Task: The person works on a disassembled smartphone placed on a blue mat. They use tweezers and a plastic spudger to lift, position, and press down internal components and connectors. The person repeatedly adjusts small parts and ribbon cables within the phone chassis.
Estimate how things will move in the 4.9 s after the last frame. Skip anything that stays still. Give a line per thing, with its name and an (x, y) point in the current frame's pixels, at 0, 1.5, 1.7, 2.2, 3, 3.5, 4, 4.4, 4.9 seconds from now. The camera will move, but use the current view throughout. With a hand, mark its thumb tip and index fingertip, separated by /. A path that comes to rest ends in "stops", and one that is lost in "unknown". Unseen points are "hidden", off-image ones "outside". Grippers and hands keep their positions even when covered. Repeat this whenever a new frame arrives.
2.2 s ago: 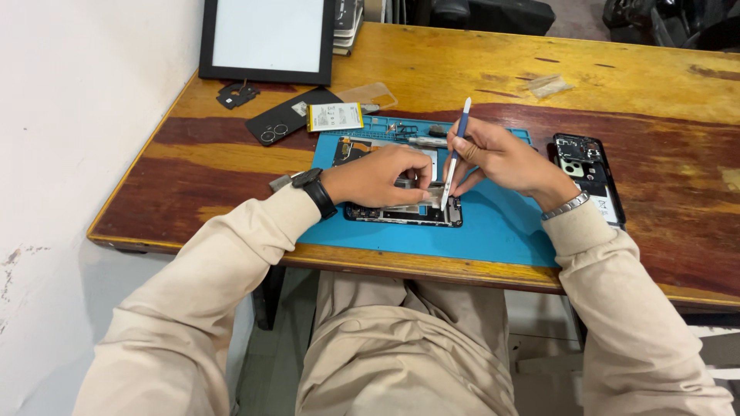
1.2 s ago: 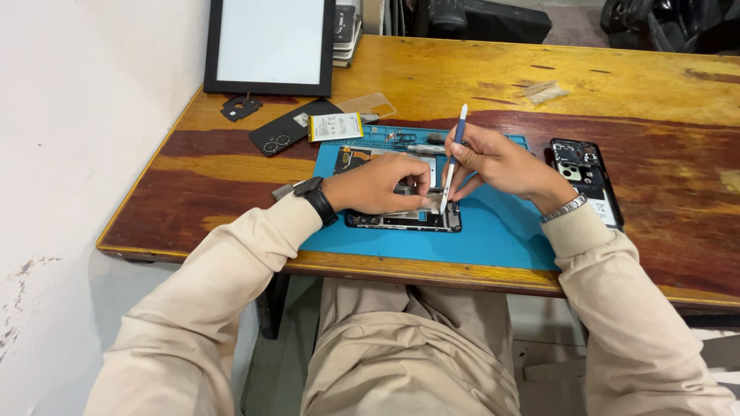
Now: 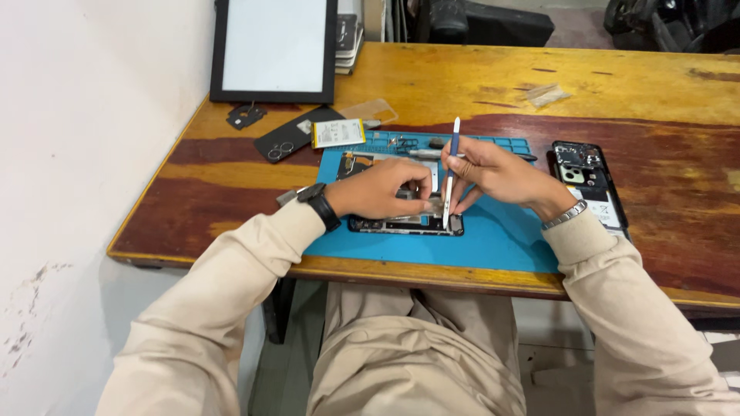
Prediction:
blue-handled metal pry tool: (451, 172) (454, 163) (451, 168) (448, 167) (443, 165) stops
right hand: (451, 159)/(446, 166) (451, 153)/(447, 160) (450, 156)/(446, 163) (448, 155)/(445, 162) (443, 155)/(439, 160) stops

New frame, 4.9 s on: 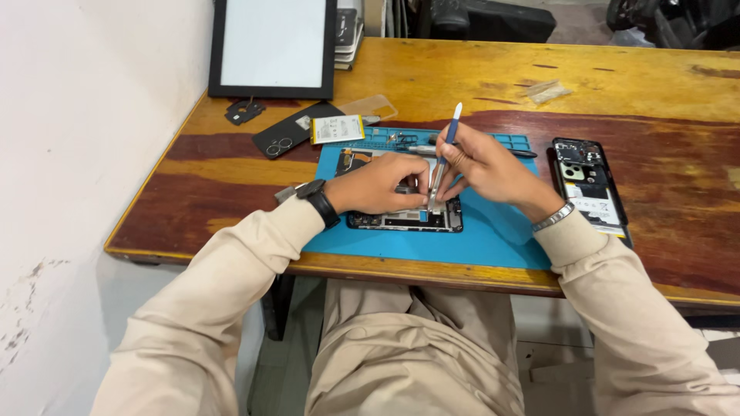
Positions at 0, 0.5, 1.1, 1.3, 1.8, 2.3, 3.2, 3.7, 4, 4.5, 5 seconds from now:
blue-handled metal pry tool: (444, 156) (444, 157) (442, 159) (444, 158) (444, 155) (446, 156) (452, 159) (450, 159) (447, 159) (467, 147) (444, 193)
right hand: (442, 147)/(437, 153) (442, 147)/(438, 153) (441, 146)/(434, 152) (441, 147)/(436, 153) (441, 148)/(436, 155) (444, 146)/(439, 151) (450, 151)/(446, 156) (446, 152)/(443, 157) (447, 152)/(443, 159) (465, 147)/(459, 150) (457, 201)/(447, 193)

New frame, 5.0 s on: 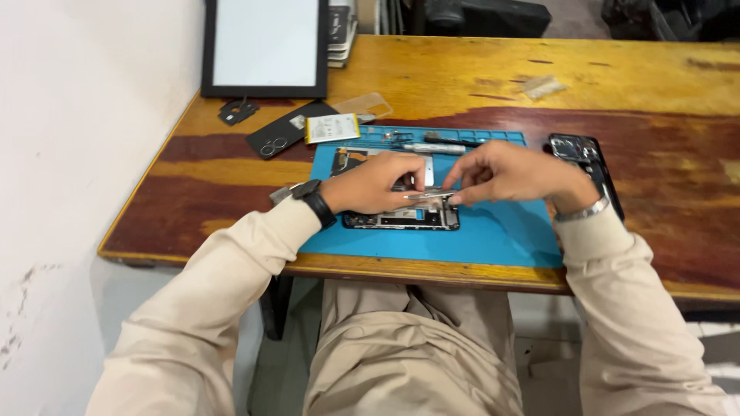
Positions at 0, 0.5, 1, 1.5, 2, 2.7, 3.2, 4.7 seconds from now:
small clear plastic film: (428, 202) (424, 202) (422, 194) (420, 192) stops
left hand: (423, 203)/(414, 190) (413, 204)/(405, 192) (416, 198)/(406, 187) (413, 195)/(405, 187) (411, 195)/(397, 185) stops
right hand: (453, 202)/(442, 194) (444, 207)/(469, 219) (435, 208)/(472, 214) (421, 205)/(462, 210) (422, 199)/(466, 201) (418, 201)/(457, 201) stops

